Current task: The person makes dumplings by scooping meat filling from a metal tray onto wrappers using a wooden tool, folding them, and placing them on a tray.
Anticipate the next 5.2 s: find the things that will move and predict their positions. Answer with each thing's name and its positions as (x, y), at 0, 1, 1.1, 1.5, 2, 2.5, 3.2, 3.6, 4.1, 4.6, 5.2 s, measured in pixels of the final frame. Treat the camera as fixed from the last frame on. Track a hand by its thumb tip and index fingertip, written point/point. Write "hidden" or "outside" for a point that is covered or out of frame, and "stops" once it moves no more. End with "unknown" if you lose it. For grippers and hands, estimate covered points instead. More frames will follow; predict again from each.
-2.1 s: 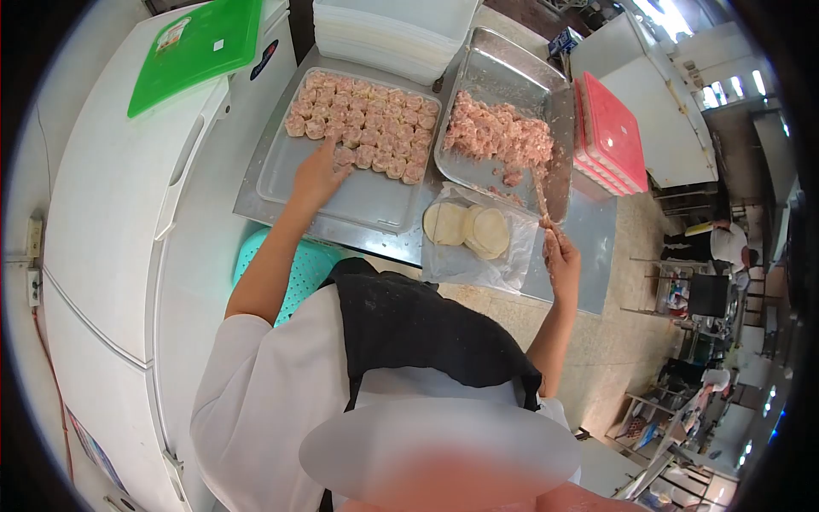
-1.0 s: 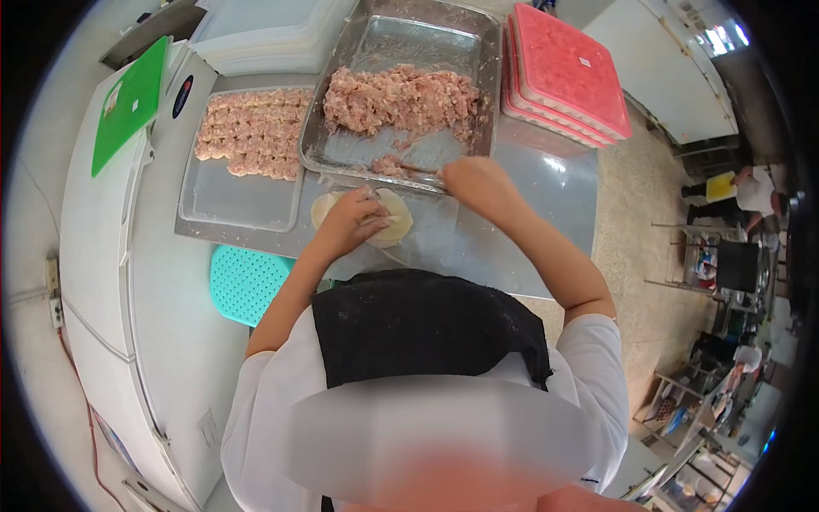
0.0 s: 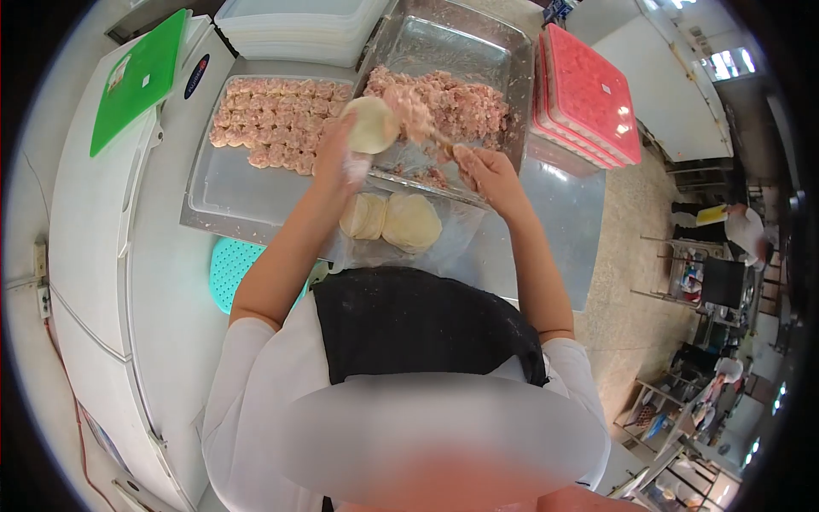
wooden spreading tool: (439, 138) (499, 135) (491, 149) (489, 139) (511, 136) (462, 160) (420, 189) (434, 185) (490, 141) (485, 139) (469, 171)
round dumpling wrapper: (370, 124) (420, 109) (441, 126) (434, 125) (450, 124) (384, 143) (222, 168) (246, 149) stops
round dumpling wrapper: hidden hidden hidden hidden hidden hidden hidden hidden hidden (428, 223) (372, 172)
left hand: (348, 108)/(364, 102) (434, 118)/(425, 75) (463, 148)/(460, 85) (456, 149)/(445, 128) (472, 149)/(462, 104) (403, 181)/(397, 134) (231, 183)/(221, 154) (250, 158)/(235, 131) (366, 219)/(376, 193) (420, 232)/(422, 220) (361, 165)/(363, 151)
right hand: (452, 158)/(444, 166) (529, 162)/(520, 147) (529, 181)/(518, 168) (524, 162)/(516, 146) (550, 163)/(540, 156) (507, 188)/(505, 166) (436, 230)/(435, 220) (454, 226)/(451, 224) (506, 147)/(509, 148) (512, 153)/(514, 155) (496, 185)/(510, 188)

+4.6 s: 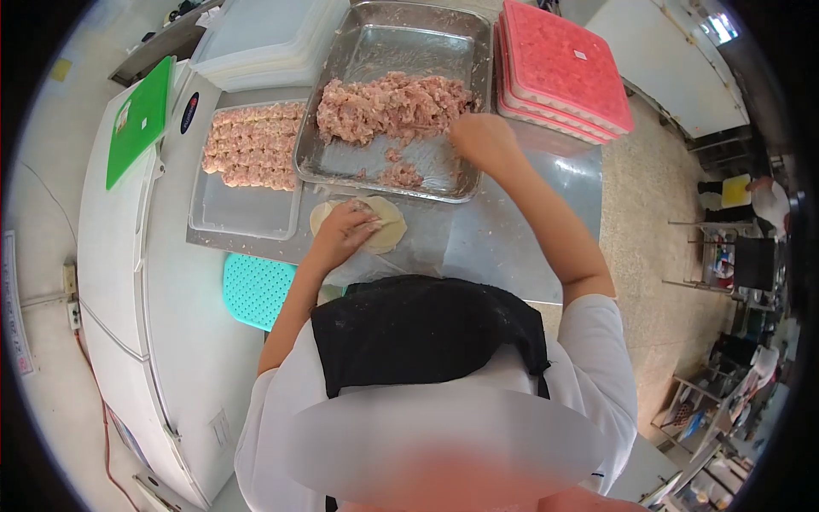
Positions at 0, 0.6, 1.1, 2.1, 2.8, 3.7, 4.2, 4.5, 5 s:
wooden spreading tool: (433, 129) (416, 164) (356, 152) (412, 115) (437, 121) (258, 190) (366, 181) (378, 188) (436, 123)
round dumpling wrapper: (380, 221) (312, 180) (278, 145) (334, 110) (369, 119) (246, 178) (207, 186) (216, 176) (218, 178)
left hand: (373, 232)/(375, 219) (299, 175)/(303, 162) (258, 134)/(273, 123) (327, 113)/(336, 90) (390, 134)/(379, 112) (264, 197)/(264, 158) (214, 192)/(199, 173) (224, 179)/(207, 158) (313, 222)/(316, 195)
right hand: (463, 138)/(468, 141) (444, 173)/(463, 175) (372, 166)/(380, 176) (444, 142)/(436, 123) (461, 138)/(454, 121) (298, 206)/(297, 181) (375, 223)/(379, 210) (390, 227)/(394, 220) (453, 130)/(462, 134)

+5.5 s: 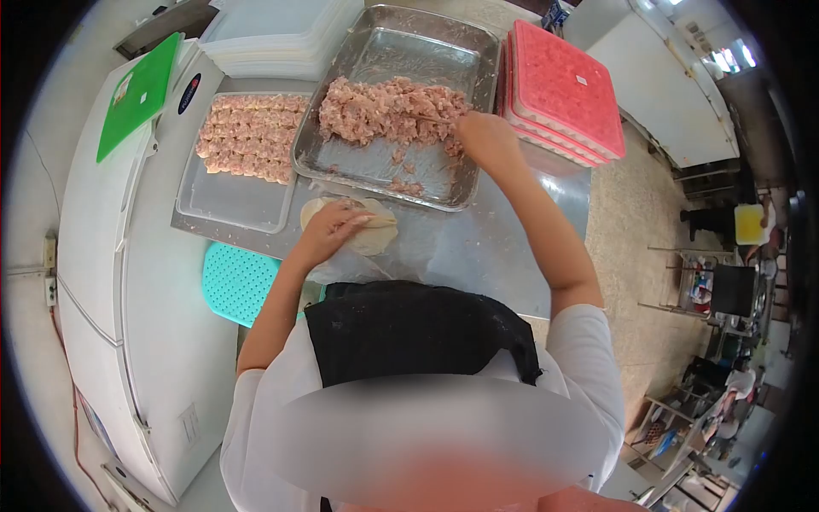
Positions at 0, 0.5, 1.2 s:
wooden spreading tool: (433, 119) (444, 133) (398, 170)
round dumpling wrapper: (371, 224) (323, 163) (282, 151)
left hand: (359, 228)/(363, 215) (313, 158)/(319, 147) (269, 141)/(280, 138)
right hand: (468, 132)/(469, 134) (465, 138)/(468, 141) (424, 175)/(432, 181)

